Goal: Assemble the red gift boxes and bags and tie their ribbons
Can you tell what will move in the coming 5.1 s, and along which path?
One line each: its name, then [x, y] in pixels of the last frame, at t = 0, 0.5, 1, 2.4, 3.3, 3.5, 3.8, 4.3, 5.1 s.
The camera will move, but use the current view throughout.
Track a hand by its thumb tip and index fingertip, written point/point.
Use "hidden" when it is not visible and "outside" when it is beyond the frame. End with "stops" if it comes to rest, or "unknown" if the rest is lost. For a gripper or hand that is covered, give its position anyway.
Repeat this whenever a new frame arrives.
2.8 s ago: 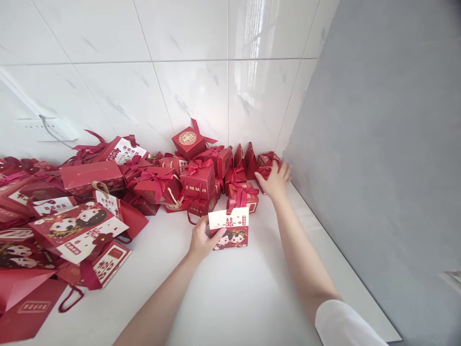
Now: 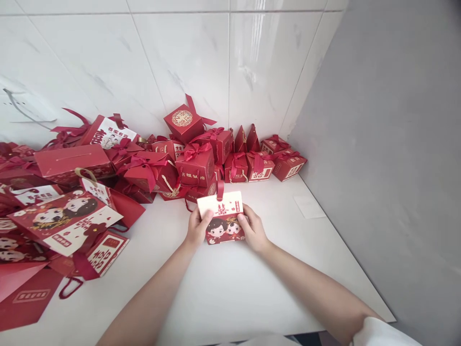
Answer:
red and cream cartoon-couple gift box: [223, 218] [227, 232] [228, 234] [234, 235] [234, 237] [234, 239] [234, 241] [230, 215] [231, 206]
left hand: [212, 210]/[214, 204] [229, 225]/[234, 223] [232, 229]/[234, 222] [234, 229]/[237, 229] [234, 229]/[236, 230] [236, 231]/[237, 226] [238, 233]/[241, 230] [215, 210]/[220, 202] [215, 207]/[222, 201]
right hand: [238, 215]/[236, 202] [240, 229]/[230, 225] [242, 231]/[234, 227] [242, 227]/[242, 221] [241, 228]/[242, 217] [240, 231]/[241, 222] [243, 230]/[235, 227] [244, 209]/[237, 201] [248, 203]/[239, 202]

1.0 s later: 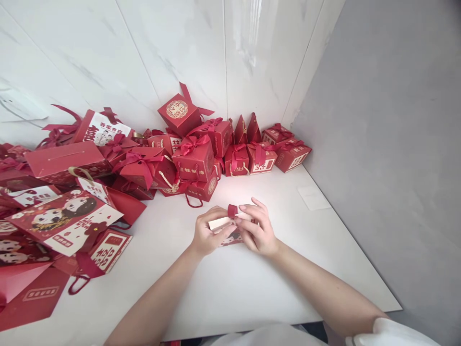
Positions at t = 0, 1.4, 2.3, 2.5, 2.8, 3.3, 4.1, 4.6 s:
red and cream cartoon-couple gift box: [229, 230] [236, 231] [235, 233] [236, 234] [236, 237] [232, 209] [232, 200] [232, 199]
left hand: [234, 224]/[236, 217] [236, 224]/[238, 224] [236, 224]/[238, 226] [237, 226]/[239, 222] [240, 228]/[243, 226] [215, 205]/[221, 196] stops
right hand: [244, 225]/[235, 222] [244, 223]/[244, 217] [243, 223]/[243, 212] [242, 227]/[243, 218] [245, 225]/[236, 223] [245, 203]/[238, 195] [249, 197]/[240, 195] [249, 197]/[241, 197]

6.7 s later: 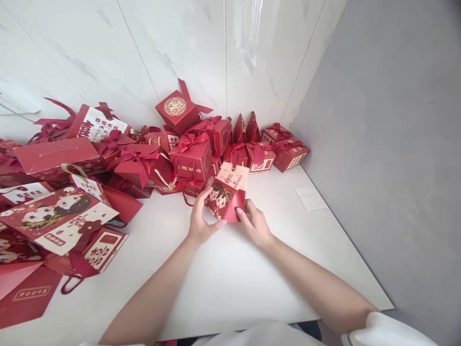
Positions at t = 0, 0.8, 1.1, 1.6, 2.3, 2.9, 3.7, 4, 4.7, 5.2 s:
red and cream cartoon-couple gift box: [228, 194] [229, 198] [229, 196] [225, 192] [228, 189] [229, 189] [227, 189] [235, 198] [230, 198] [234, 203]
left hand: [227, 219]/[213, 189] [219, 212]/[218, 188] [217, 217]/[219, 189] [211, 204]/[216, 189] [211, 201]/[215, 187] [211, 199]/[217, 188] [232, 218]/[206, 185] [231, 226]/[219, 188] [206, 200]/[205, 194] [219, 220]/[214, 194]
right hand: [239, 210]/[234, 201] [238, 213]/[233, 195] [240, 211]/[233, 193] [238, 210]/[237, 192] [246, 200]/[242, 189] [245, 200]/[242, 192] [242, 209]/[247, 186] [250, 210]/[246, 190] [244, 204]/[250, 187] [246, 207]/[247, 194]

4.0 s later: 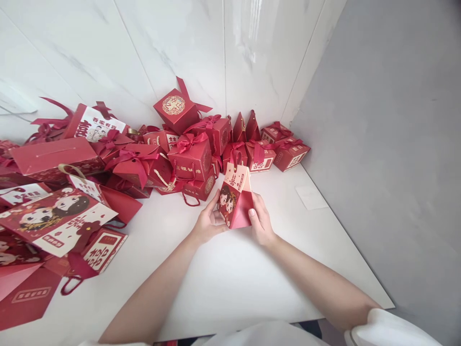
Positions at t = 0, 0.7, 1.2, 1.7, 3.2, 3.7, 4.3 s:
left hand: [231, 226]/[218, 188] [206, 200]/[204, 195] [218, 221]/[213, 194] [210, 220]/[215, 194] [210, 215]/[214, 193] [213, 214]/[216, 194] [214, 216]/[217, 194]

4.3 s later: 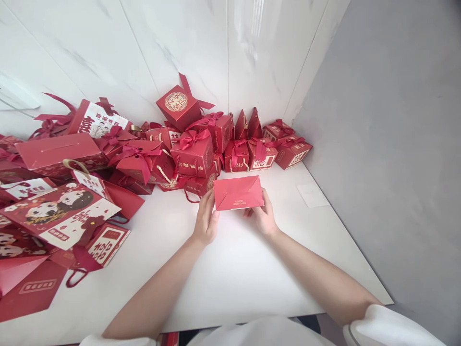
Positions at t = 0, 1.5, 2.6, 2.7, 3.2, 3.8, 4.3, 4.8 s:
red and cream cartoon-couple gift box: [238, 193] [237, 192] [235, 193] [237, 195] [225, 208] [221, 214] stops
left hand: [216, 211]/[219, 190] [217, 210]/[220, 190] [222, 206]/[225, 194] [227, 210]/[227, 195] [212, 206]/[206, 194] [209, 199]/[209, 209] [211, 202]/[208, 216] [210, 202]/[208, 215]
right hand: [249, 200]/[251, 190] [250, 199]/[251, 190] [259, 195]/[250, 186] [256, 196]/[251, 187] [240, 210]/[236, 204] [234, 217]/[230, 212] [241, 210]/[241, 202] [225, 202]/[232, 214]

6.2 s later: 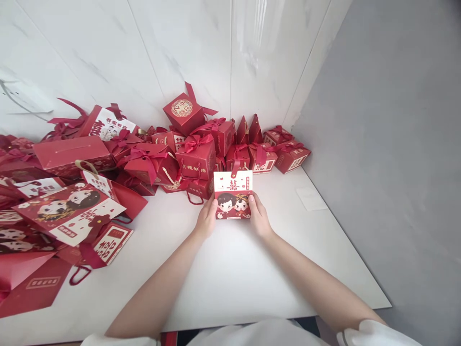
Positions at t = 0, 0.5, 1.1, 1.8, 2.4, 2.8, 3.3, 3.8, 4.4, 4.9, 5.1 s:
left hand: [216, 199]/[223, 193] [216, 198]/[214, 186] [217, 199]/[224, 196] [217, 202]/[225, 194] [217, 202]/[225, 193] [218, 202]/[224, 194] [218, 202]/[224, 194] [218, 202]/[224, 194] [218, 202]/[224, 194] [217, 201]/[223, 194] [215, 198]/[220, 194]
right hand: [250, 196]/[243, 190] [251, 193]/[241, 190] [251, 193]/[242, 192] [251, 193]/[243, 192] [251, 192]/[243, 193] [252, 192]/[243, 192] [252, 193]/[243, 193] [252, 193]/[243, 193] [251, 192]/[243, 192] [254, 192]/[243, 192] [252, 195]/[244, 201]

